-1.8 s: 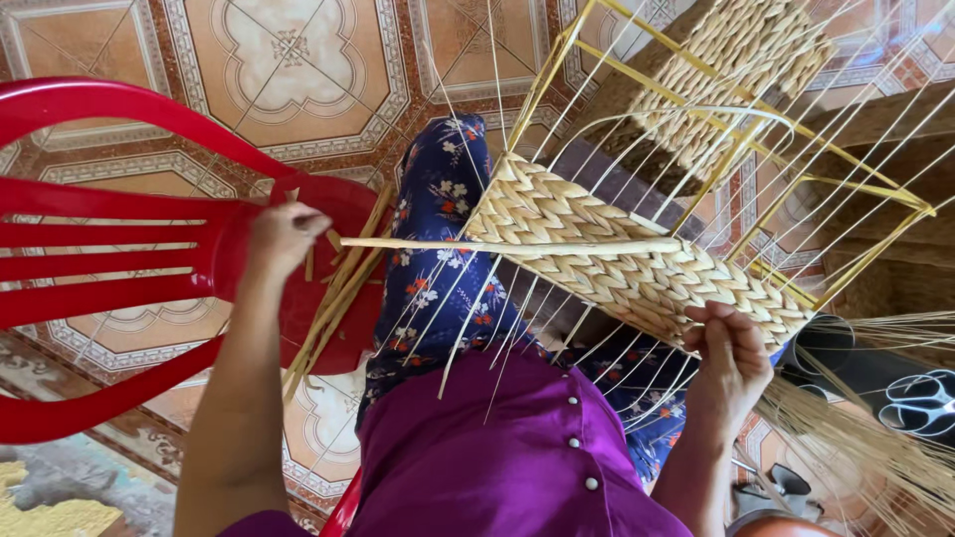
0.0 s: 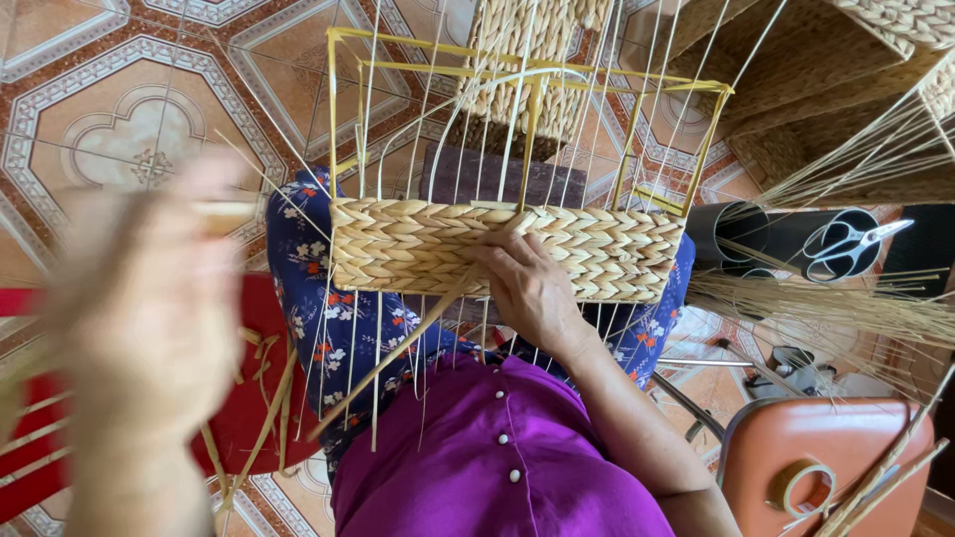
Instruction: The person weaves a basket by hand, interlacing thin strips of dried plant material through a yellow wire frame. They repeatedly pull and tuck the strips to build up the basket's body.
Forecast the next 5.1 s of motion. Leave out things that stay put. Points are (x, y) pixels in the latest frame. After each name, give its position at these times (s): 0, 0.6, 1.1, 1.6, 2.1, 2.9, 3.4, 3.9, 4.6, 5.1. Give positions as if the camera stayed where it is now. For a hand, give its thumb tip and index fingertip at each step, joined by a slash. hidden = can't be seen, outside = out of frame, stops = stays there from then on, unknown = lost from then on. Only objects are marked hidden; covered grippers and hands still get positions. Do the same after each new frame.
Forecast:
dried plant strip: (403, 346) (448, 286) (455, 283) (457, 280) (344, 226) (546, 77) (329, 133) (362, 160) (387, 98) (347, 203)
long dried plant strip: (224, 209) (274, 283) (269, 277) (283, 232) (243, 251) (228, 262) (246, 315) (325, 285) (321, 288) (309, 310)
left hand: (290, 242)/(297, 193) (509, 203)/(505, 195) (503, 201)/(494, 197) (513, 206)/(509, 201) (471, 225)/(477, 211) (500, 156)/(498, 174) (439, 171)/(414, 70) (236, 77)/(248, 66) (446, 158)/(452, 135) (273, 197)/(308, 218)
right hand: (484, 266)/(472, 244) (532, 201)/(534, 188) (535, 202)/(538, 189) (541, 202)/(541, 193) (548, 196)/(544, 177) (528, 191)/(528, 185) (504, 201)/(500, 191) (499, 198)/(503, 191) (506, 192)/(507, 187) (496, 185)/(508, 178)

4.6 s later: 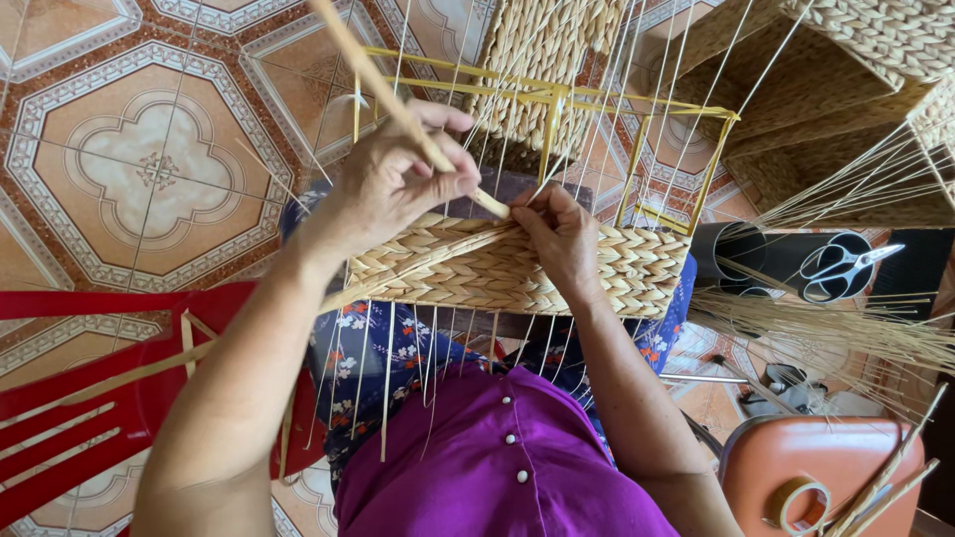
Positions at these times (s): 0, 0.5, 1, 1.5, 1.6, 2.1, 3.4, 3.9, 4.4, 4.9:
dried plant strip: (403, 116) (362, 215) (333, 201) (305, 194) (297, 191) (333, 221) (387, 278) (421, 256) (288, 186) (298, 111)
long dried plant strip: (336, 300) (323, 322) (252, 275) (229, 119) (271, 85) (473, 65) (304, 297) (248, 230) (243, 246) (240, 234)
left hand: (467, 180)/(473, 158) (302, 214)/(334, 235) (485, 220)/(484, 210) (484, 216)/(462, 202) (469, 230)/(451, 229) (476, 188)/(487, 187) (120, 114)/(34, 38) (421, 221)/(409, 197) (428, 203)/(415, 213) (433, 151)/(418, 159)
right hand: (518, 211)/(519, 206) (508, 203)/(520, 197) (517, 203)/(518, 194) (489, 210)/(492, 201) (492, 209)/(495, 201) (509, 204)/(513, 200) (486, 214)/(480, 209) (490, 195)/(500, 187) (466, 217)/(469, 209) (470, 219)/(478, 203)

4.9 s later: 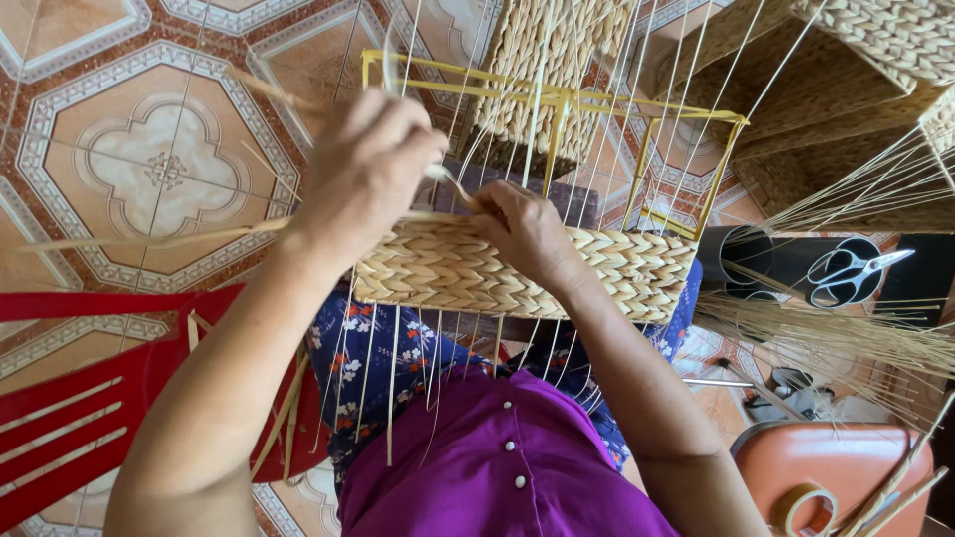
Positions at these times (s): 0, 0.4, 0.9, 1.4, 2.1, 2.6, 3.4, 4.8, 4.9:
dried plant strip: (306, 107) (390, 133) (340, 122) (304, 232) (370, 239) (410, 243) (409, 239) (376, 143) (358, 152)
long dried plant strip: (246, 230) (256, 233) (215, 303) (213, 335) (371, 82) (349, 81) (231, 199) (157, 251) (145, 268)
left hand: (440, 150)/(425, 157) (466, 196)/(478, 197) (435, 183)/(432, 118) (446, 254)/(442, 204) (438, 191)/(450, 189) (402, 148)/(454, 133) (389, 192)/(389, 191) (412, 206)/(426, 185) (398, 204)/(397, 167)
right hand: (475, 218)/(483, 202) (493, 200)/(495, 189) (474, 202)/(470, 198) (479, 191)/(484, 186) (471, 190)/(475, 186) (465, 199)/(459, 191) (457, 194)/(462, 187) (434, 192)/(426, 182) (433, 196)/(422, 185)

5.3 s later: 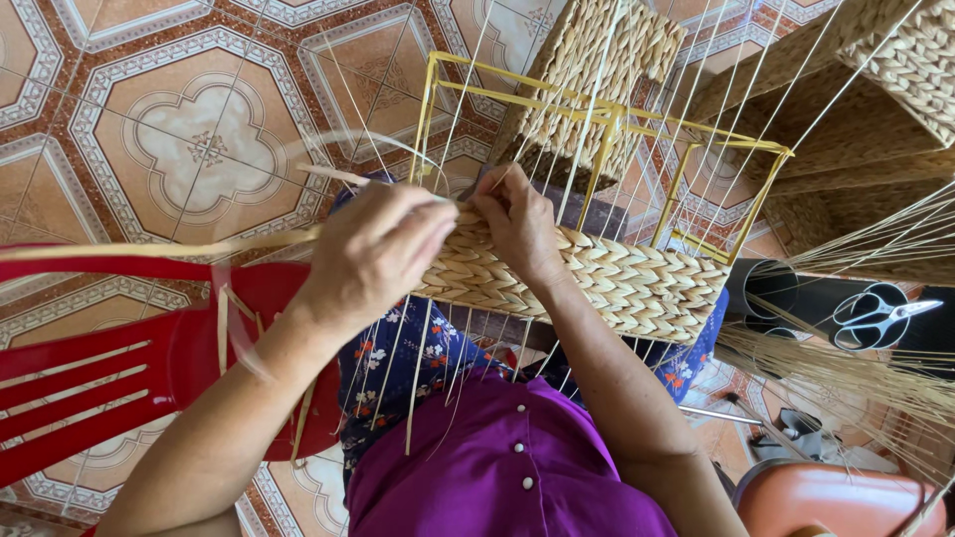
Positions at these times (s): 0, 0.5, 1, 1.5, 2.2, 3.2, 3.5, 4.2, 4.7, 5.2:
woven basket on yellow wire frame: (563, 268) (558, 265) (560, 265) (563, 264) (556, 266) (559, 264) (554, 264) (556, 268) (526, 267) (533, 267)
long dried plant strip: (201, 248) (207, 200) (453, 82) (226, 119) (202, 178) (211, 266) (198, 266) (354, 94) (251, 393) (333, 382)
left hand: (447, 223)/(438, 208) (424, 214)/(431, 209) (462, 182)/(460, 185) (429, 193)/(408, 148) (399, 187)/(393, 183) (393, 192)/(381, 191) (404, 246)/(397, 212) (381, 211)/(370, 191) (279, 205)/(272, 197) (237, 329)/(204, 319)
right hand: (484, 194)/(489, 189) (485, 190)/(485, 189) (480, 192)/(481, 188) (459, 199)/(454, 187) (439, 200)/(435, 188) (442, 195)/(438, 190) (449, 169)/(447, 165) (427, 182)/(431, 181) (404, 264)/(392, 256) (433, 332)/(405, 328)

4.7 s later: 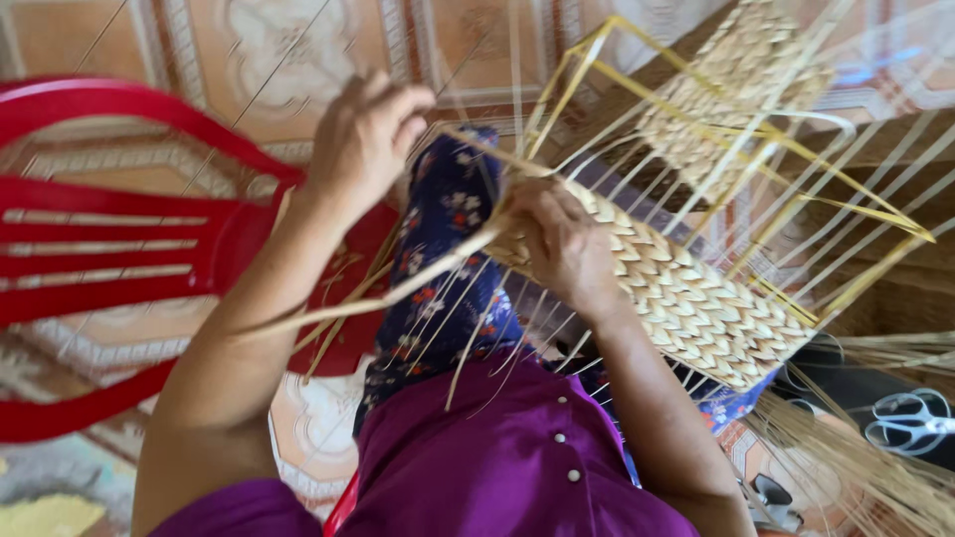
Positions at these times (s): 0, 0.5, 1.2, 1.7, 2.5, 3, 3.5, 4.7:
woven basket on yellow wire frame: (657, 268) (660, 272) (678, 282) (681, 282) (680, 273) (677, 282) (680, 282) (678, 274)
long dried plant strip: (395, 295) (468, 314) (468, 314) (468, 314) (385, 296) (526, 34) (620, 26) (518, 205)
short dried plant strip: (282, 209) (305, 206) (384, 178) (432, 141) (395, 148) (488, 162) hidden (524, 154)
left hand: (422, 118)/(419, 108) (312, 224)/(284, 203) (551, 162)/(562, 154) (567, 182)/(575, 166) (528, 206)/(539, 183) (530, 115)/(535, 112) (542, 163)/(544, 154) (500, 137)/(501, 145)
right hand: (527, 222)/(521, 209) (526, 297)/(503, 284) (591, 160)/(601, 138) (592, 210)/(597, 207) (605, 126)/(602, 136) (563, 149)/(567, 153) (582, 146)/(595, 133) (629, 166)/(621, 154)

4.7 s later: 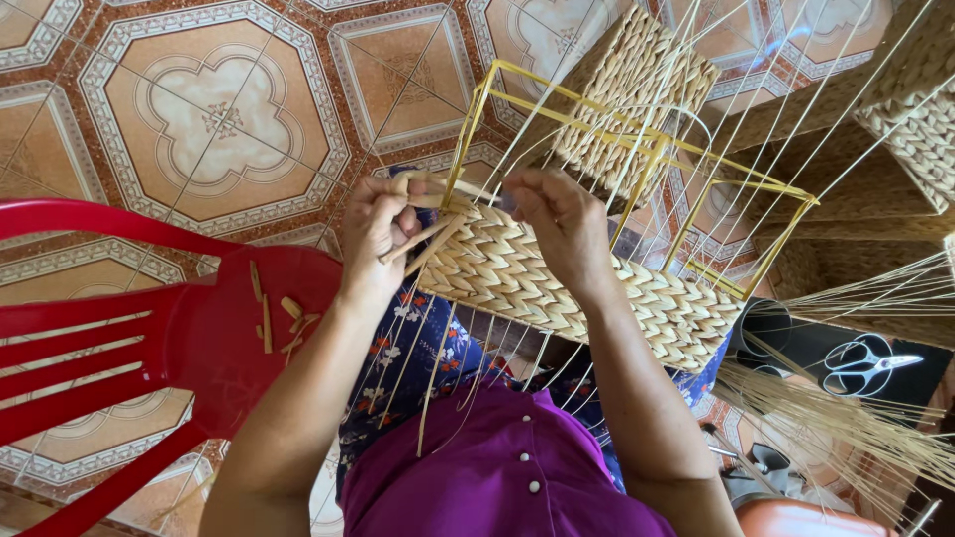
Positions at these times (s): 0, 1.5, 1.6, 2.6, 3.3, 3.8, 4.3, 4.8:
long dried plant strip: (433, 246) (333, 279) (328, 252) (248, 199) hidden hidden hidden hidden
short dried plant strip: (425, 200) (341, 84) (340, 84) (342, 76) (345, 93) (364, 94) (446, 68) (598, 191)
left hand: (401, 188)/(403, 195) (410, 248)/(423, 243) (407, 235)/(418, 233) (432, 188)/(422, 184) (439, 196)/(452, 197) (456, 197)/(470, 189) (449, 180)/(456, 168) (466, 186)/(472, 188)
right hand: (519, 192)/(512, 183) (426, 161)/(433, 165) (428, 163)/(433, 166) (432, 165)/(431, 161) (468, 146)/(464, 150) (473, 187)/(477, 195) (458, 183)/(475, 185) (484, 208)/(499, 200)

